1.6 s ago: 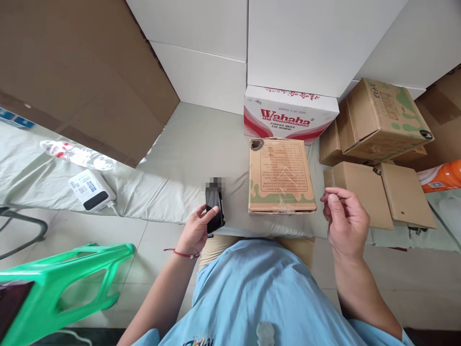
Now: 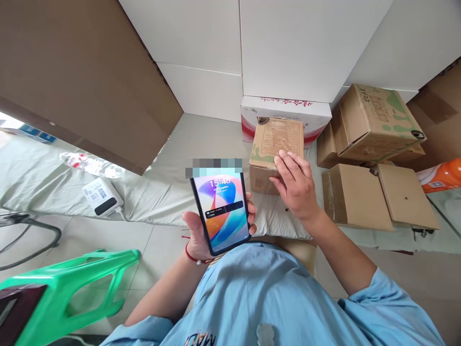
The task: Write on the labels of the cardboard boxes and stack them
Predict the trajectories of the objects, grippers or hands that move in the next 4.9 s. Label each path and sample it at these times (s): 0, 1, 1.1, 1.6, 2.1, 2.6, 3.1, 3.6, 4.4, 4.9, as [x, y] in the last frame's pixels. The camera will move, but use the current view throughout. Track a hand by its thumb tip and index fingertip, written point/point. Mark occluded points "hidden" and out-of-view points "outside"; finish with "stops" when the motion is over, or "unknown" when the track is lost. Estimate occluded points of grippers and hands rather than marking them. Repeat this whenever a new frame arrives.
black smartphone: [222, 209] [243, 212] [247, 212] [253, 198] [196, 219] [249, 233] [302, 224] [305, 226] [312, 212] [313, 215]
green-printed coconut cardboard box: [277, 154] [281, 168] [282, 168] [293, 175] [278, 158] [274, 153] [274, 153] [274, 153] [274, 153] [233, 165]
left hand: [180, 218]/[245, 199] [204, 209]/[263, 211] [206, 208]/[268, 211] [219, 184]/[275, 198] [182, 210]/[208, 205] [247, 213]/[263, 230] [294, 209]/[316, 226] [298, 219]/[307, 234] [241, 187]/[237, 174] [230, 215]/[223, 193]
right hand: [271, 177]/[271, 158] [264, 205]/[260, 183] [268, 206]/[259, 188] [273, 219]/[265, 212] [266, 189]/[264, 170] [310, 231]/[303, 238] [318, 255]/[306, 251] [321, 251]/[314, 254] [307, 218]/[305, 208] [256, 179]/[252, 170]

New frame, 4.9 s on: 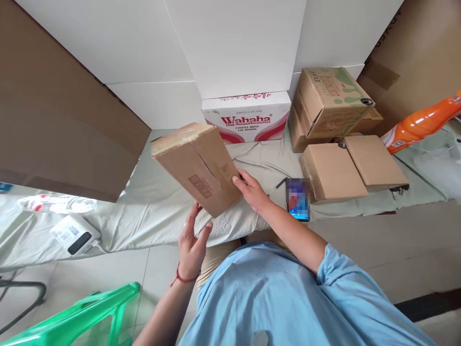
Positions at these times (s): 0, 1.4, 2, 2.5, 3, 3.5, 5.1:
green-printed coconut cardboard box: [198, 168] [153, 145] [148, 147] stops
green-printed coconut cardboard box marked 2422: [331, 102] [331, 102] [331, 102] [328, 102] [328, 100] [330, 100] [245, 190]
left hand: [211, 218]/[201, 199] [186, 159]/[166, 148] [192, 188]/[180, 177] [201, 214]/[199, 210] [202, 215]/[200, 210] [202, 216]/[200, 210] [227, 241]/[219, 215]
right hand: [230, 177]/[227, 171] [299, 236]/[293, 242] [356, 189]/[358, 183] [333, 78]/[346, 90] unknown

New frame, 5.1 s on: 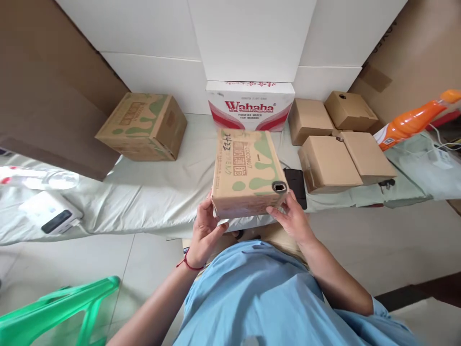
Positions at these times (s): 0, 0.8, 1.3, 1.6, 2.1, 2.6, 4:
green-printed coconut cardboard box marked 2422: [247, 173] [245, 180] [228, 179] [225, 177] [221, 180] [212, 179] [242, 166]
left hand: [228, 220]/[220, 196] [224, 250]/[222, 218] unknown
right hand: [264, 209]/[266, 190] [264, 216]/[262, 208] [255, 213]/[253, 197] [259, 211]/[254, 193] [253, 226]/[242, 200] [260, 220]/[258, 187] [278, 186]/[276, 174]

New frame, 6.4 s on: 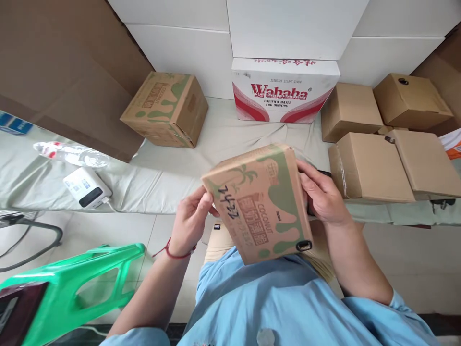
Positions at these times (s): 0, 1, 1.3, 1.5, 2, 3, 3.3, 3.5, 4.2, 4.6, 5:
green-printed coconut cardboard box marked 2422: [259, 204] [247, 186] [244, 180] [244, 180] [244, 180] [239, 175] stops
black and white pen: [300, 172] [300, 172] [300, 172] [300, 171] [311, 148] [297, 150] [293, 149] [294, 150] [293, 149] [295, 148] [298, 149]
left hand: [208, 186]/[219, 194] [244, 262]/[258, 228] [228, 239]/[244, 226] [237, 217]/[236, 190] [246, 213]/[248, 185] [264, 168]/[268, 163] stops
right hand: [299, 176]/[287, 159] [282, 163]/[278, 145] [310, 142]/[303, 136] [308, 176]/[299, 174] [312, 155]/[314, 155] [283, 146]/[280, 149] [280, 146]/[278, 150] [281, 149]/[279, 152] [280, 146]/[278, 151] [286, 145]/[283, 150] [291, 148]/[288, 151]

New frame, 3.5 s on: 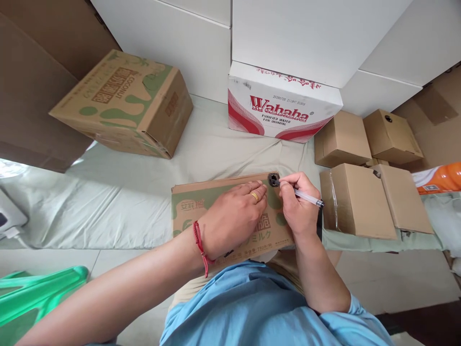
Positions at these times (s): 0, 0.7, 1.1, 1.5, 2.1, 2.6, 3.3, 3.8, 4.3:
green-printed coconut cardboard box marked 2422: [233, 219] [233, 219] [233, 219] [233, 220] [233, 219] [234, 219] [235, 218] [243, 220] [237, 214]
black and white pen: [303, 194] [301, 193] [303, 191] [306, 192] [310, 196] [303, 196] [320, 198] [291, 222] hidden
left hand: [261, 205]/[267, 196] [262, 204]/[267, 196] [261, 204]/[267, 196] [260, 203]/[267, 196] [261, 203]/[266, 199] [261, 203]/[266, 198] [260, 202]/[267, 197] [260, 241]/[268, 223] [236, 253]/[245, 227]
right hand: [283, 182]/[280, 186] [282, 179]/[279, 183] [288, 179]/[285, 183] [293, 182]/[290, 185] [293, 185]/[292, 190] [284, 185]/[282, 190] [310, 183]/[306, 178] [298, 220]/[287, 208] [298, 235]/[318, 224]

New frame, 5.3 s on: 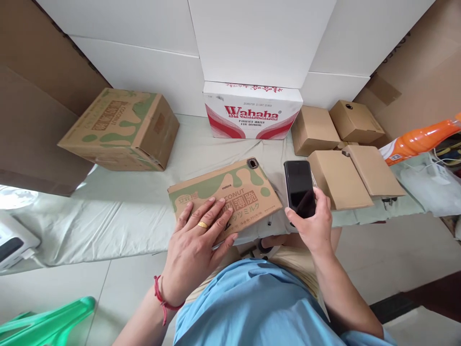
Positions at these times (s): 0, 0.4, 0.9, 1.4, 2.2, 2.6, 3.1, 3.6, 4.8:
black smartphone: [300, 189] [269, 190] [286, 181] [295, 205] stops
green-printed coconut cardboard box marked 2422: [225, 199] [222, 201] [225, 200] [225, 206] [171, 240] [87, 214] [79, 208] [117, 198] [117, 198]
plain taped cardboard box: [339, 180] [339, 180] [339, 180] [339, 180] [339, 180] [339, 180] [339, 180] [339, 180] [336, 191]
left hand: [231, 231]/[232, 210] [231, 231]/[233, 210] [232, 232]/[234, 210] [166, 221]/[176, 207] [150, 292]/[112, 267] [83, 280]/[20, 302] [89, 263]/[23, 299] [193, 244]/[188, 245] [315, 229]/[312, 203]
right hand: [287, 207]/[308, 189] [257, 211]/[279, 179] [272, 203]/[297, 178] [289, 216]/[304, 202] [229, 218]/[229, 185] [162, 221]/[149, 200] [293, 220]/[287, 221] [377, 207]/[375, 209] [360, 216]/[353, 218]

